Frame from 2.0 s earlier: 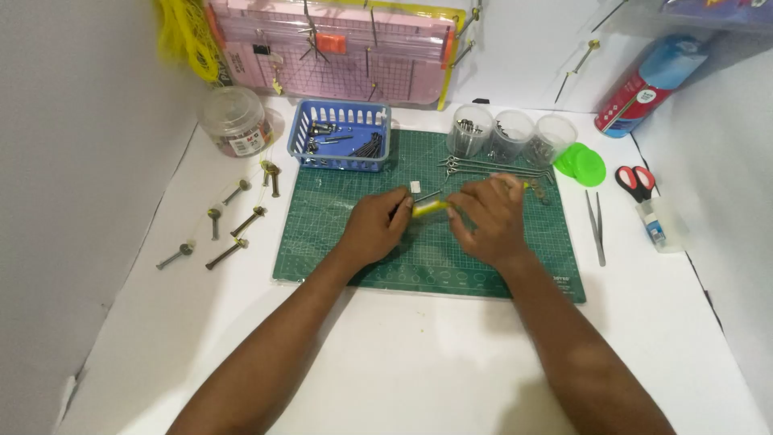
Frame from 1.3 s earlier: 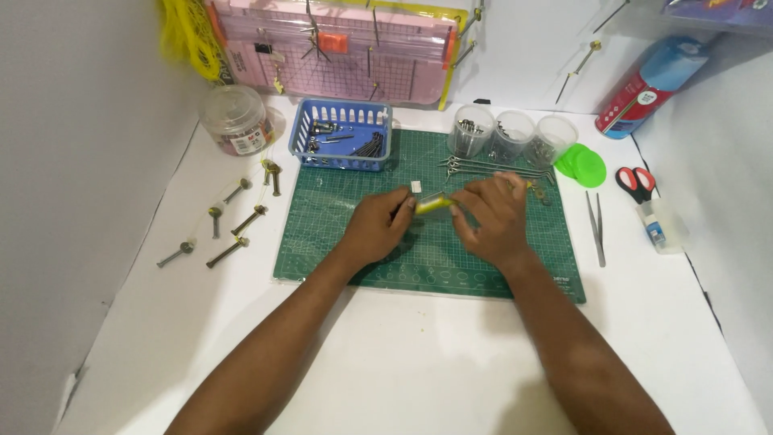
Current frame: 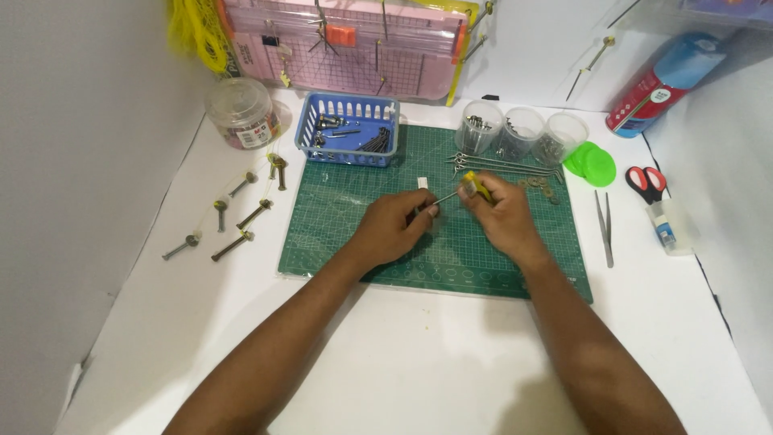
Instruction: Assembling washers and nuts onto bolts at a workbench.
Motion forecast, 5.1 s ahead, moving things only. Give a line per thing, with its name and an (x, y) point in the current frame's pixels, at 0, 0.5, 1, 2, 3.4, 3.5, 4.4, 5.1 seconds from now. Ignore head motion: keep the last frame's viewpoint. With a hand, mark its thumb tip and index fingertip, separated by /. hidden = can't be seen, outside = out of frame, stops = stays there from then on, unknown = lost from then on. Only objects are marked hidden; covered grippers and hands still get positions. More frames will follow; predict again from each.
long thin metal bolt: (438, 202) (425, 188) (425, 186) (424, 181) (434, 189) stops
left hand: (434, 211)/(434, 213) (420, 198)/(417, 197) (420, 194)/(418, 193) (415, 185)/(422, 207) (423, 205)/(423, 196) (421, 203)/(420, 199) (425, 197)/(429, 212) (420, 192)/(426, 212)
right hand: (460, 192)/(461, 195) (453, 195)/(458, 192) (476, 180)/(481, 181) (478, 182)/(480, 182) (454, 200)/(461, 197) (475, 186)/(479, 185) stops

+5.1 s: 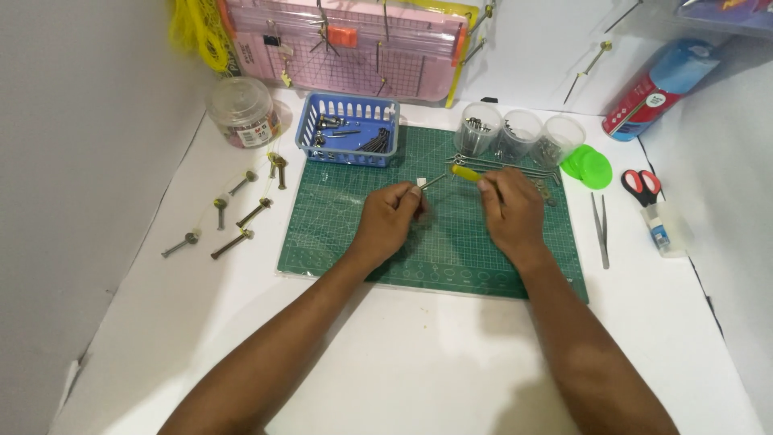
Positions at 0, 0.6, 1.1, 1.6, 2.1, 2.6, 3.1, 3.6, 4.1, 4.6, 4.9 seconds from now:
yellow toothbrush: (489, 184) (472, 192) (486, 187) (488, 174) (477, 187) (484, 182) (482, 182) (470, 189) (493, 181) (475, 193) (479, 189)
left hand: (418, 190)/(424, 211) (421, 192)/(426, 214) (418, 189)/(426, 212) (419, 191)/(424, 214) (437, 206)/(435, 195) (431, 201)/(432, 196) (423, 192)/(428, 188) stops
right hand: (477, 184)/(480, 183) (459, 192)/(464, 191) (478, 184)/(481, 185) (469, 182)/(471, 170) (459, 193)/(457, 191) (462, 190)/(463, 173) (472, 180)/(477, 176) (454, 190)/(460, 184) (477, 183)/(485, 178) (457, 197)/(465, 190) (466, 194)/(474, 186)

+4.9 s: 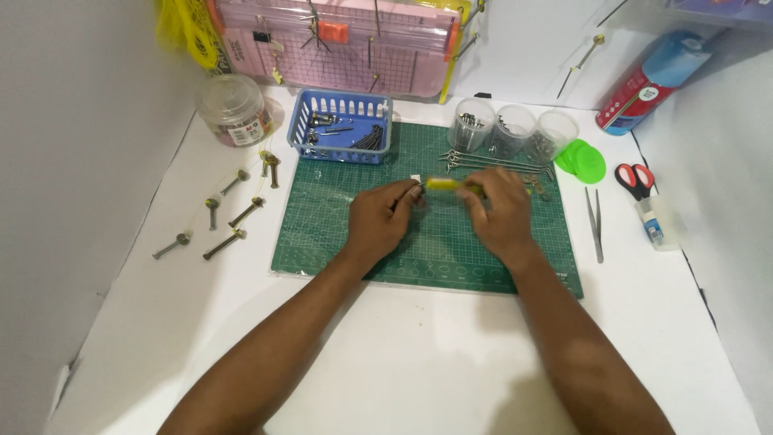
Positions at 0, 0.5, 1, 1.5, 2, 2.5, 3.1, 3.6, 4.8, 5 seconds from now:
yellow toothbrush: (475, 187) (474, 186) (465, 193) (469, 188) (489, 181) (466, 196) (496, 175) (466, 185) (468, 186) (479, 186)
left hand: (416, 190)/(422, 185) (415, 191)/(422, 199) (408, 184)/(417, 199) (410, 184)/(420, 204) (407, 183)/(416, 207) (411, 185)/(417, 211) (407, 181)/(411, 209) (420, 192)/(422, 216) (410, 187)/(417, 205) (410, 185)/(415, 207)
right hand: (462, 192)/(469, 184) (461, 189)/(468, 181) (444, 197)/(454, 191) (451, 192)/(458, 184) (475, 182)/(480, 177) (449, 202)/(456, 194) (490, 174)/(498, 170) (448, 191)/(448, 190) (458, 186)/(461, 180) (470, 187)/(472, 184)

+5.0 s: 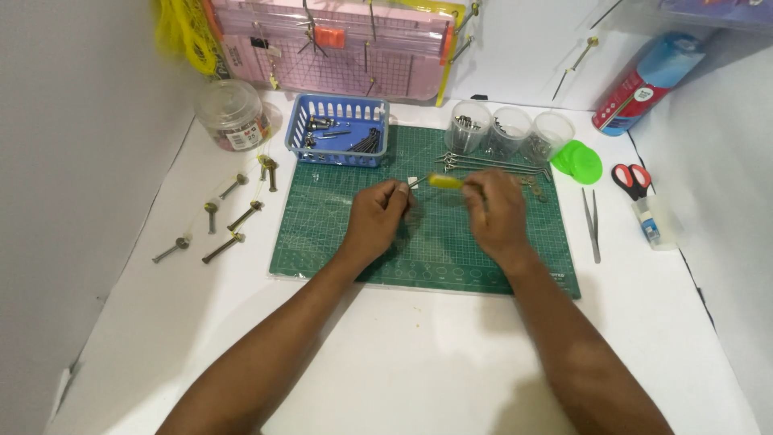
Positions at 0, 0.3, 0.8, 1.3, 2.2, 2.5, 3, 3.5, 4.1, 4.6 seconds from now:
yellow toothbrush: (475, 186) (480, 184) (458, 195) (480, 184) (459, 198) (462, 200) (473, 188) (463, 212) (460, 218) (460, 218)
long thin metal bolt: (414, 184) (417, 181) (422, 186) (420, 188) (423, 190) (421, 191) (412, 195) (425, 196) (498, 195) (536, 181)
left hand: (406, 186)/(411, 207) (405, 187)/(406, 206) (408, 192)/(407, 208) (409, 189)/(407, 215) (407, 192)/(407, 214) (407, 193)/(411, 213) (400, 194)/(403, 216) (409, 212)/(405, 209) (395, 211)/(393, 203) (349, 203)/(343, 201)
right hand: (466, 187)/(467, 185) (470, 183)/(473, 181) (444, 198)/(447, 194) (469, 182)/(472, 181) (445, 201)/(449, 199) (447, 201)/(449, 199) (462, 190)/(463, 184) (452, 210)/(457, 185) (485, 194)/(490, 188) (532, 181)/(538, 171)

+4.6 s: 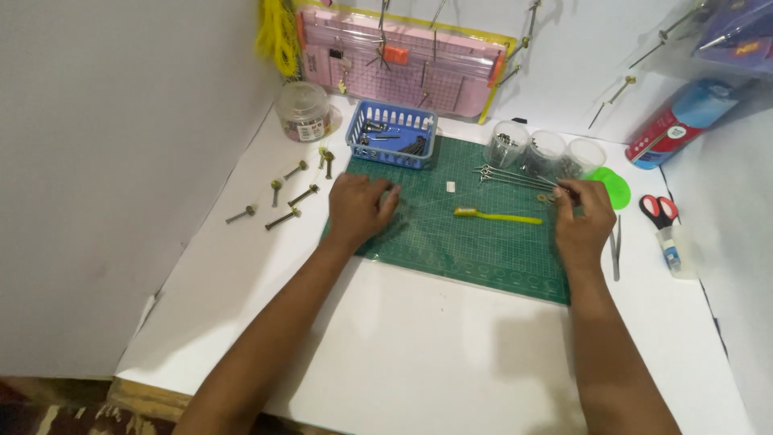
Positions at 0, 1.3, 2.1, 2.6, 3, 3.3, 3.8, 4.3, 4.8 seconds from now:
long thin metal bolt: (560, 190) (503, 132) hidden hidden hidden hidden hidden hidden hidden
short silver bolt: (386, 138) (386, 138) (386, 138) (386, 138) (386, 138) (390, 133) (396, 125) (380, 127) (476, 150)
left hand: (394, 192)/(389, 189) (485, 165)/(488, 128) (482, 162)/(491, 126) (376, 134)/(384, 115) (348, 148)/(350, 121) (334, 140)/(338, 120) (328, 140)/(334, 122) (331, 141)/(336, 122) (360, 142)/(347, 131)
right hand: (557, 190)/(563, 181) (506, 125)/(509, 120) (502, 134)/(502, 129) (467, 130)/(465, 124) (395, 143)/(393, 135) (382, 141)/(381, 134) (402, 127)/(400, 117) (385, 125)/(385, 122) (480, 147)/(473, 150)

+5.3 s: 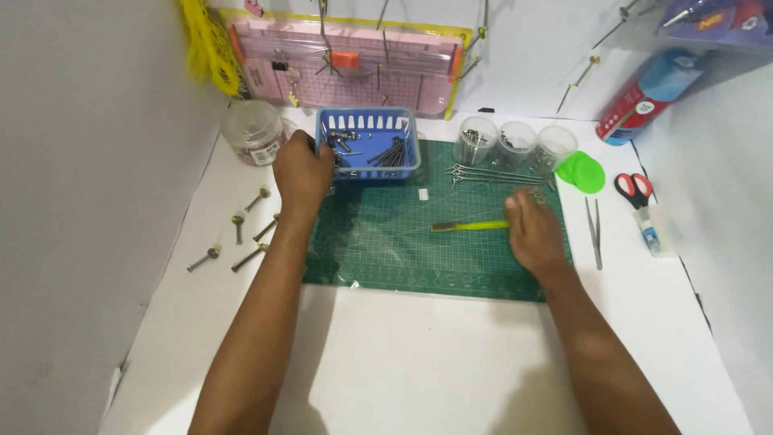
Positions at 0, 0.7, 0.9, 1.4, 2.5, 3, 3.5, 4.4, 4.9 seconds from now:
yellow toothbrush: (481, 225) (503, 211) (512, 206) (505, 205) stops
blue plastic basket: (367, 144) (394, 174) stops
short silver bolt: (459, 166) (515, 208) (526, 202) (489, 167) (427, 160) (417, 158) (412, 159) stops
left hand: (323, 146)/(313, 150) (350, 179)/(341, 184) (349, 184)/(341, 190) (350, 178)/(341, 183) (394, 176)/(396, 175) (391, 158)/(390, 150) stops
right hand: (514, 199)/(519, 203) (507, 218)/(518, 211) (515, 211)/(525, 204) (480, 170)/(477, 183) (425, 159)/(423, 151) (421, 157)/(418, 148) (410, 160)/(410, 149) (409, 164)/(415, 158) (415, 159)/(417, 162)

